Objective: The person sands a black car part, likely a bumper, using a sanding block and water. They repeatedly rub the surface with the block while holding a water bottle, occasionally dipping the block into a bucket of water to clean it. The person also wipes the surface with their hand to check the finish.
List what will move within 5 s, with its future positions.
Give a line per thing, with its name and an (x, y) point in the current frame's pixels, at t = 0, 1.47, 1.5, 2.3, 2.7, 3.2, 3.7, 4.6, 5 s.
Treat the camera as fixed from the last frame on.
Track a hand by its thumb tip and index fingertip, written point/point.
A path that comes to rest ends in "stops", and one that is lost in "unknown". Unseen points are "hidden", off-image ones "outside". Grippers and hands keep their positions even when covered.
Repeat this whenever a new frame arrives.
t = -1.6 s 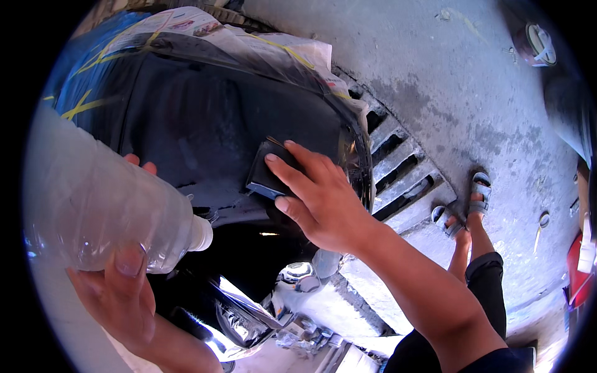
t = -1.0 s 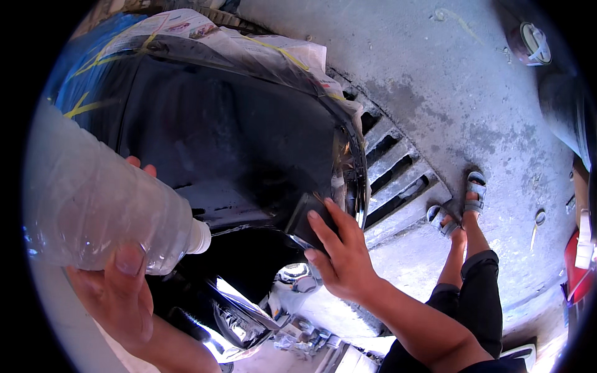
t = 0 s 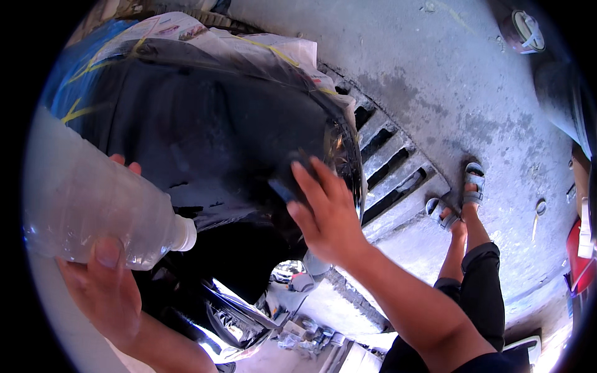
translucent plastic water bottle: (98, 205) (83, 206) (81, 206) (83, 210) (84, 212) (91, 207) (99, 203) (91, 205) (77, 194)
black sanding block: (297, 182) (285, 218) (279, 212) (293, 207) (290, 205) (284, 168) (293, 177) (253, 178) (334, 266)
right hand: (295, 215)/(298, 174) (284, 247)/(275, 207) (279, 239)/(269, 197) (289, 233)/(288, 191) (289, 230)/(288, 187) (286, 204)/(290, 160) (290, 211)/(296, 168) (264, 214)/(258, 167) (329, 288)/(341, 244)

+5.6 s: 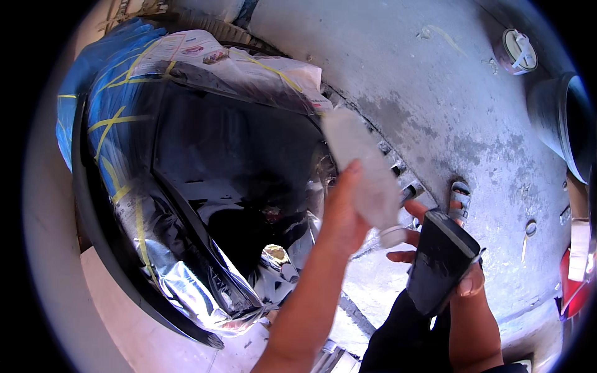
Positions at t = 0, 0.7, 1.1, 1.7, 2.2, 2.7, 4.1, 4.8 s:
translucent plastic water bottle: (362, 173) (481, 199) (473, 202) (466, 212) (463, 216) stops
black sanding block: (441, 261) (483, 241) (482, 243) (472, 252) (473, 255) (472, 254) (467, 256) (467, 253)
left hand: (346, 161)/(371, 165) (277, 222)/(251, 183) (299, 226)/(282, 185) (287, 245)/(274, 205) (306, 228)/(289, 188) (299, 267)/(291, 231) (305, 220)/(288, 182) (298, 255)/(291, 220)
right hand: (466, 289)/(421, 203) (499, 238)/(478, 211) (498, 242)/(481, 215) (487, 248)/(472, 222) (487, 251)/(473, 224) (487, 250)/(472, 226) (481, 250)/(468, 226) (481, 248)/(468, 224)

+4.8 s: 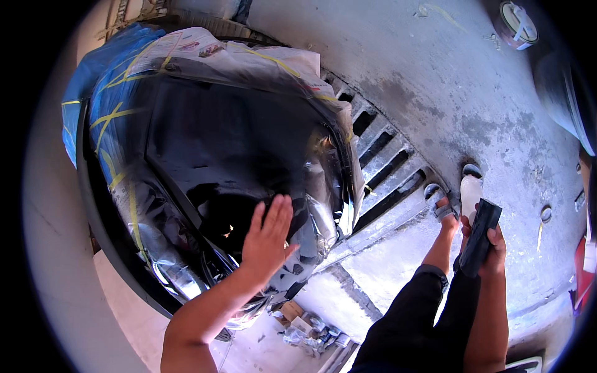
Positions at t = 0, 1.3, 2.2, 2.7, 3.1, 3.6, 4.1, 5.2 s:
translucent plastic water bottle: (471, 197) (487, 202) (510, 175) (506, 145) (476, 153) (468, 154) (484, 150) (491, 113)
black sanding block: (479, 238) (509, 260) hidden hidden (575, 97) (561, 95) hidden hidden
left hand: (297, 242)/(288, 204) (308, 236)/(293, 197) (477, 146)/(488, 168) (474, 123)/(487, 146) (450, 137)/(462, 159) (446, 140)/(459, 160) (464, 132)/(470, 149) (482, 106)/(480, 121)
right hand: (494, 230)/(480, 206) (489, 236)/(477, 208) (565, 254)/(540, 198) unknown

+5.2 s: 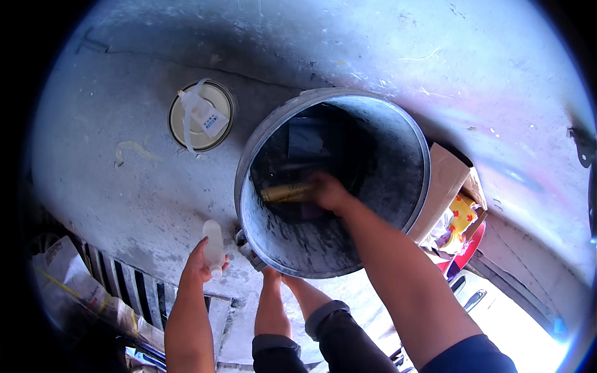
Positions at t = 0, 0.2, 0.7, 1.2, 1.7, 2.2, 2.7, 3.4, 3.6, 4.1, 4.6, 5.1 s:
translucent plastic water bottle: (214, 247) (210, 243) (222, 256) stops
yellow-backed gray sandpaper sheet: (287, 193) (289, 187) (321, 183) (317, 207) (333, 211) (311, 225) (303, 195) (265, 202) (283, 186) (293, 194) (296, 208) (329, 224)
left hand: (206, 236)/(216, 242) (199, 237)/(210, 245) (201, 245)/(192, 234) (307, 207)/(297, 198) (333, 245)/(347, 232) (310, 224)/(311, 213) (283, 188)/(298, 188) (263, 188)/(268, 185) (273, 189)/(288, 178) (270, 183)/(289, 182) (273, 203)/(288, 189) (321, 236)/(310, 206)
right hand: (309, 188)/(308, 179) (310, 191)/(311, 181) (332, 202)/(331, 185) (336, 217)/(335, 210) (373, 209)/(330, 209) (350, 245)/(323, 220) (310, 243)/(297, 203) (298, 180)/(288, 178) (287, 196)/(286, 174) (287, 244)/(287, 204) (319, 211)/(314, 207) (338, 213)/(326, 199)

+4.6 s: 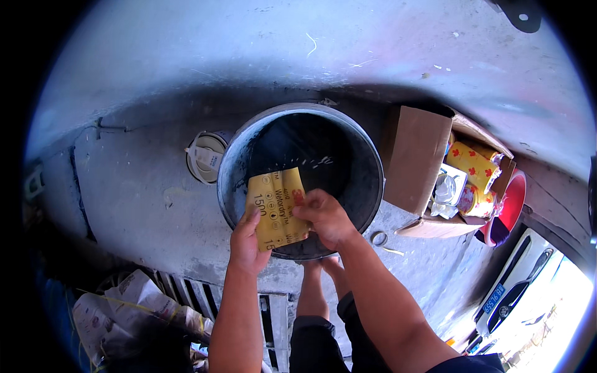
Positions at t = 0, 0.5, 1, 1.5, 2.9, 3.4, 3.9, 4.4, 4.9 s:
yellow-backed gray sandpaper sheet: (277, 208) (295, 216) (296, 202) (291, 208) (279, 209) (284, 209) (297, 216) (297, 210) (290, 212)
left hand: (255, 209)/(270, 196) (288, 226)/(280, 205) (282, 227)/(283, 229) (280, 226)/(288, 225) (282, 231)/(282, 211) (262, 226)/(268, 218) (268, 218)/(279, 220) (287, 232)/(287, 228) (278, 236)/(278, 232)
right hand: (294, 207)/(296, 204) (295, 206)/(290, 197) (289, 210)/(292, 205) (286, 211)/(290, 207) (271, 195)/(281, 186) (296, 200)/(292, 200) (312, 224)/(310, 215) (294, 208)/(296, 207) (295, 200)/(292, 207)

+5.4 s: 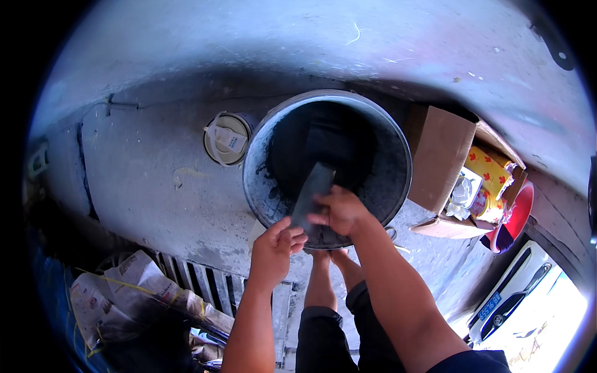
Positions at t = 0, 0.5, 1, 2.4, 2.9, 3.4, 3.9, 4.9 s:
translucent plastic water bottle: (256, 236) (256, 236) (266, 235) outside outside stops
yellow-backed gray sandpaper sheet: (312, 197) (308, 168) (318, 169) outside outside outside (181, 371) outside
left hand: (288, 230)/(289, 219) (220, 258)/(221, 255) (260, 227)/(266, 233) outside outside outside outside outside
right hand: (314, 194)/(312, 189) (311, 177)/(314, 171) (316, 179)/(323, 168) outside/(189, 371) outside/(191, 371) outside/(189, 370) outside/(172, 362) outside/(189, 372)

